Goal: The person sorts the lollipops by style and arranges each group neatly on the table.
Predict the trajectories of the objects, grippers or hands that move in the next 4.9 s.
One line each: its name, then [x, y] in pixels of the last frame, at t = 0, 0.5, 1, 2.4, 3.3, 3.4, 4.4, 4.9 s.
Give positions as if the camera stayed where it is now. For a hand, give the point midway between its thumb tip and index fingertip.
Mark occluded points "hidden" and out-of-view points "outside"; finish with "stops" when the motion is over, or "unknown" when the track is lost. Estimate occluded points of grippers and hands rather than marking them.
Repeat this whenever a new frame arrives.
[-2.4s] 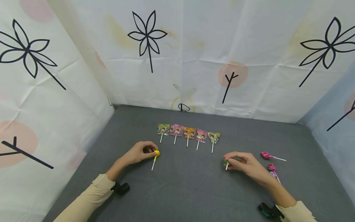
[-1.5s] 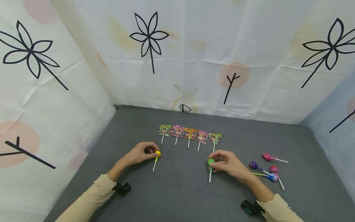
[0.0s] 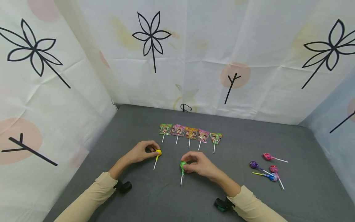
green round lollipop: [183, 170] [176, 166] [168, 162] [166, 160] stops
right hand: [181, 165] [174, 162] [166, 157] [164, 155] [174, 153] [176, 153] [227, 157] [255, 156]

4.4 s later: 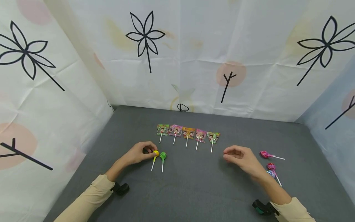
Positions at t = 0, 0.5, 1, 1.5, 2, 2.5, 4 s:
right hand: [224, 156] [252, 154] [271, 162] [278, 167] [275, 165] [273, 165] [274, 162]

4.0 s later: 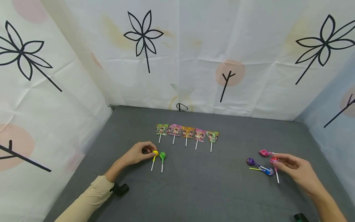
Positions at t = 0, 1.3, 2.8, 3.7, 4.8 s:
pink round lollipop: [275, 167] [236, 163] [185, 163] [175, 162] [170, 161]
right hand: [273, 160] [234, 157] [183, 160] [173, 157] [168, 157]

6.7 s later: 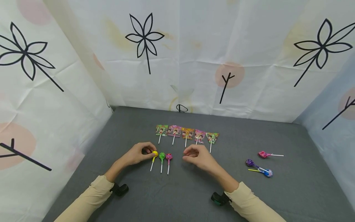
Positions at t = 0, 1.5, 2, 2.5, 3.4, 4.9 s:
right hand: [183, 157] [255, 159] [267, 166] [267, 171] [266, 174] [270, 165]

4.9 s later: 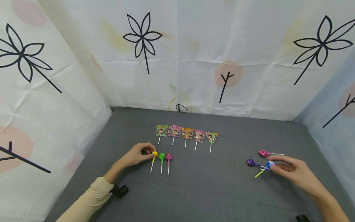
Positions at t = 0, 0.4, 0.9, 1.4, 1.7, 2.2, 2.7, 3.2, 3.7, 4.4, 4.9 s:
blue lollipop with yellow stick: [266, 168] [252, 165] [243, 161] [226, 165] [213, 166] [198, 165] [185, 164] [177, 165] stops
right hand: [270, 164] [256, 159] [244, 156] [225, 159] [213, 161] [197, 160] [185, 159] [177, 160] [175, 159] stops

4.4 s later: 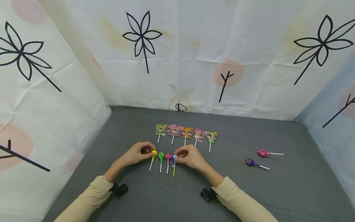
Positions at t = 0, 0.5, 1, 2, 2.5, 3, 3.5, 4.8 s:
right hand: [173, 159] [174, 158] [178, 157] [221, 159] [243, 159] [261, 159] [257, 160] [251, 161]

